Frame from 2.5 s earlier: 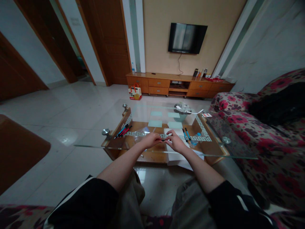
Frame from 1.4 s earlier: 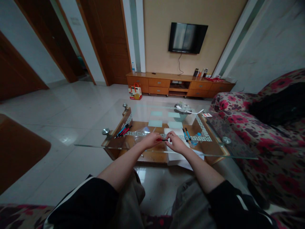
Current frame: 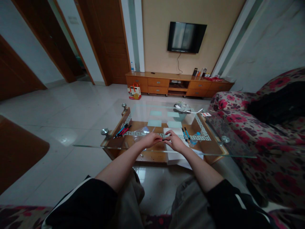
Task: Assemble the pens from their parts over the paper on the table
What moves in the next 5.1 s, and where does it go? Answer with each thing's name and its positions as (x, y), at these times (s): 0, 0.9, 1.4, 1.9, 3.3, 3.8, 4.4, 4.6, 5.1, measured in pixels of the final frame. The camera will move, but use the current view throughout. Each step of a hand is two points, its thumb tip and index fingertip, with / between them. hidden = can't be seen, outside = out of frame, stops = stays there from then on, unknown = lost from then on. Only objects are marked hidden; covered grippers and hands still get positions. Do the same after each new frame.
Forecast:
black pen tip cone: (167, 139) (167, 139) (167, 138) (167, 138) (176, 136) (175, 138) (175, 137) hidden hidden
right hand: (164, 142)/(163, 140) (165, 142)/(164, 141) (165, 141)/(164, 140) (166, 141)/(164, 139) (177, 138)/(175, 135) (176, 138)/(174, 136) (174, 139)/(174, 133) (172, 135)/(172, 130) (165, 140)/(165, 142)

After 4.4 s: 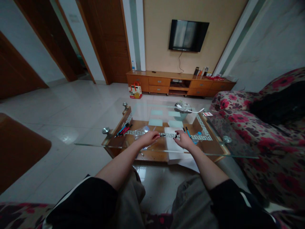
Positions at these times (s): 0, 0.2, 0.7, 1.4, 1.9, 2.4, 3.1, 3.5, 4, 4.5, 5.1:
black pen grip sleeve: (163, 135) (163, 136) (164, 138) (166, 139) (166, 138) (165, 137) (166, 135) (166, 135) (166, 134) (166, 133) (169, 131)
left hand: (159, 137)/(158, 139) (160, 138)/(159, 139) (162, 139)/(162, 138) (163, 140)/(161, 141) (162, 139)/(162, 139) (162, 139)/(162, 139) (162, 137)/(162, 139) (162, 137)/(163, 138) (162, 136)/(162, 137) (161, 136)/(165, 132) (160, 135)/(165, 132)
right hand: (176, 138)/(175, 132) (173, 134)/(173, 130) (166, 139)/(167, 141) (167, 140)/(168, 139) (168, 140)/(167, 136) (168, 139)/(167, 138) (167, 136)/(168, 135) (168, 136)/(168, 135) (168, 135)/(168, 134) (169, 133)/(169, 133) (172, 131)/(172, 132)

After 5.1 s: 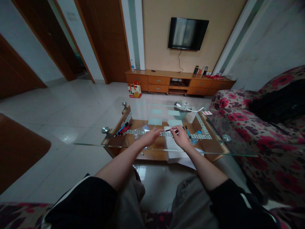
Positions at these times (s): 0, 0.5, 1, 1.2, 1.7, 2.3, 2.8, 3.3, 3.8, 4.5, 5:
black pen grip sleeve: (168, 130) (173, 129) (173, 134) stops
thin pen refill: hidden hidden hidden hidden hidden hidden hidden (164, 135) (165, 135) (176, 132) (181, 143)
right hand: (172, 130)/(172, 131) (176, 129)/(176, 129) (173, 135)/(172, 134) (173, 135)/(172, 134) (173, 136)/(172, 134) (173, 136)/(172, 134) (171, 135)/(172, 129) (168, 137)/(167, 135) (169, 137)/(167, 136) (176, 131)/(175, 131) (180, 136)/(180, 137)

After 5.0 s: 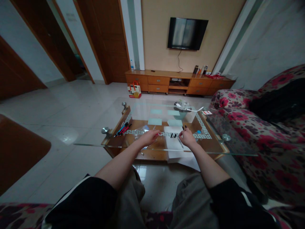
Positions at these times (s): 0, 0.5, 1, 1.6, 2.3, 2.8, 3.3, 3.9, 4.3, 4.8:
red pen barrel: (158, 134) (159, 134) (159, 135) (159, 135) (159, 135) (158, 134) (158, 134) (158, 134) (162, 134) (164, 136)
left hand: (158, 136)/(161, 135) (158, 136)/(161, 136) (159, 137)/(163, 135) (160, 137)/(165, 134) (158, 136)/(163, 134) (159, 136)/(163, 134) (158, 136)/(162, 134) (157, 136)/(162, 133) (162, 134)/(165, 134) (166, 136)/(168, 137)
right hand: (180, 136)/(180, 137) (179, 138)/(179, 138) (177, 129)/(176, 129) (171, 135)/(170, 136) (181, 138)/(181, 139) (182, 140)/(182, 141) (182, 140)/(182, 140) (178, 129)/(178, 130) (170, 135)/(167, 135) (169, 136)/(169, 135)

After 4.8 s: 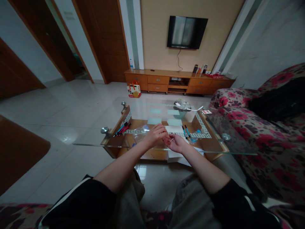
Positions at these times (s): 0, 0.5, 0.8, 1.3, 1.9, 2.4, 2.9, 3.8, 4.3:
red pen barrel: (163, 135) (160, 134) (157, 134) (155, 135) (153, 134) (152, 134) (152, 136) hidden hidden
left hand: (165, 135)/(168, 136) (159, 134)/(162, 134) (158, 137)/(160, 136) (159, 136)/(160, 135) (155, 136)/(153, 135) (156, 136)/(153, 134) (151, 131)/(150, 131) (156, 134)/(157, 133) (162, 135)/(162, 131)
right hand: (168, 136)/(168, 134) (171, 137)/(169, 136) (170, 139)/(168, 137) (170, 138)/(167, 137) (169, 138)/(167, 136) (168, 138)/(167, 137) (165, 138)/(164, 138) (164, 141)/(163, 144) (165, 140)/(162, 142)

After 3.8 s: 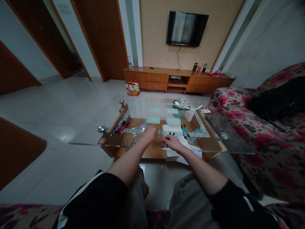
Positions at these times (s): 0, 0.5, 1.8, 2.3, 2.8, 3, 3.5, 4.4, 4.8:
left hand: (155, 133)/(156, 132) (161, 134)/(161, 130) (164, 131)/(164, 132) (167, 132)/(167, 133) (166, 131)/(165, 130) stops
right hand: (163, 140)/(162, 143) (164, 139)/(161, 141) (167, 134)/(167, 131) (168, 132)/(168, 132) (171, 130)/(168, 128) (171, 130)/(168, 129) (170, 130)/(168, 130) (168, 131)/(168, 131) (169, 130)/(167, 133)

